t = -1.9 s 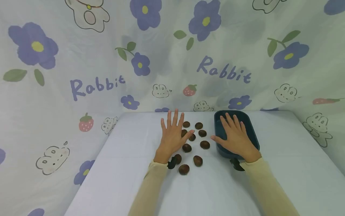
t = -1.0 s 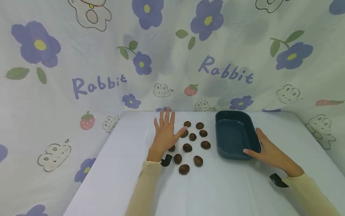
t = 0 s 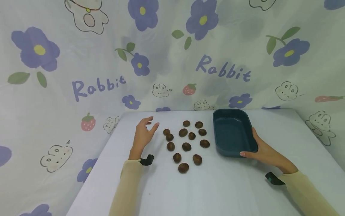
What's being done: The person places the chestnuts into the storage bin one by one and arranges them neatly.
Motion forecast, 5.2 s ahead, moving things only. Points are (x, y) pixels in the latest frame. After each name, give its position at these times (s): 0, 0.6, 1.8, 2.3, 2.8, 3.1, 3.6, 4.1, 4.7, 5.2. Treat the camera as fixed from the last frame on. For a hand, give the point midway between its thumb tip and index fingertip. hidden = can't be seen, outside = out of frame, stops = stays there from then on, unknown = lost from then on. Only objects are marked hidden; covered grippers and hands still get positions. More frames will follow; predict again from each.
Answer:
brown chestnut: (171, 146) (171, 146) (171, 145) (170, 143) (174, 139) (178, 138) (190, 135) (204, 133) (220, 134) (228, 138)
left hand: (150, 121) (160, 141) (165, 148) (164, 145) (168, 141) (172, 141) (184, 137) (199, 135) (215, 136) (224, 141)

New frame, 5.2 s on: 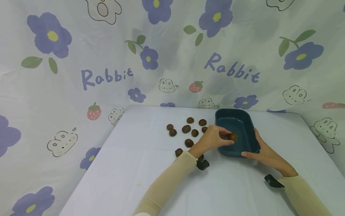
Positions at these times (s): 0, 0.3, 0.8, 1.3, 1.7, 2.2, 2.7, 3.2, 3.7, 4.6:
brown chestnut: (233, 137) (235, 140) (237, 143) (239, 145) (240, 146) (242, 147) stops
left hand: (228, 140) (231, 142) (233, 145) (235, 148) (236, 149) (238, 151) (237, 145) (212, 135) (181, 121) (166, 122)

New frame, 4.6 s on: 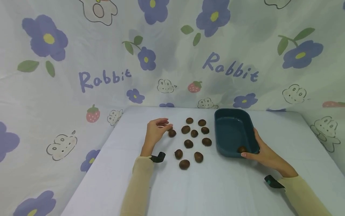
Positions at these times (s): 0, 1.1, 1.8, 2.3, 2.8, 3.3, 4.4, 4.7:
brown chestnut: (172, 133) (172, 133) (172, 132) (176, 128) (182, 126) (193, 129) (220, 131) (224, 133)
left hand: (164, 123) (166, 132) (167, 134) (170, 129) (176, 128) (187, 131) (215, 132) (220, 134)

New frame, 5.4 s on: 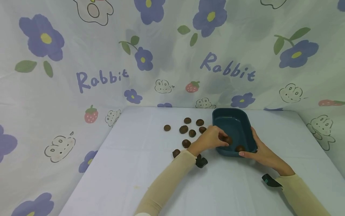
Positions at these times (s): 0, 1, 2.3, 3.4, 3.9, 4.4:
brown chestnut: (228, 140) (232, 147) stops
left hand: (224, 142) (226, 150) (226, 144) (169, 124) (160, 119) (158, 124)

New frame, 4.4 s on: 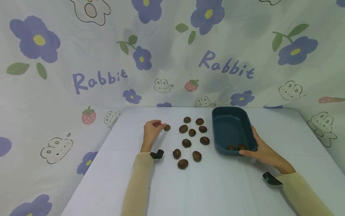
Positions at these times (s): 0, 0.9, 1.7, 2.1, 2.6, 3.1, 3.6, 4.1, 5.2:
brown chestnut: (167, 128) (168, 127) (168, 127) (173, 124) (181, 123) (193, 126) (204, 127) (212, 131) (221, 139)
left hand: (157, 123) (161, 128) (162, 127) (167, 124) (175, 124) (186, 127) (198, 129) (206, 132) (216, 140)

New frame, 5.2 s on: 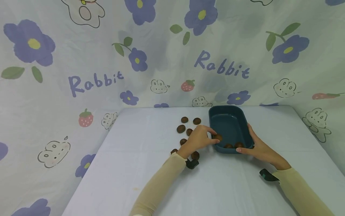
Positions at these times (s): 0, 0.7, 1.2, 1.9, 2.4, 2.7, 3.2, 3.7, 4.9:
brown chestnut: (218, 138) (220, 141) (220, 143) stops
left hand: (213, 139) (215, 142) (215, 144) (216, 145) (216, 140) (209, 134) (185, 129) (170, 136) (169, 155)

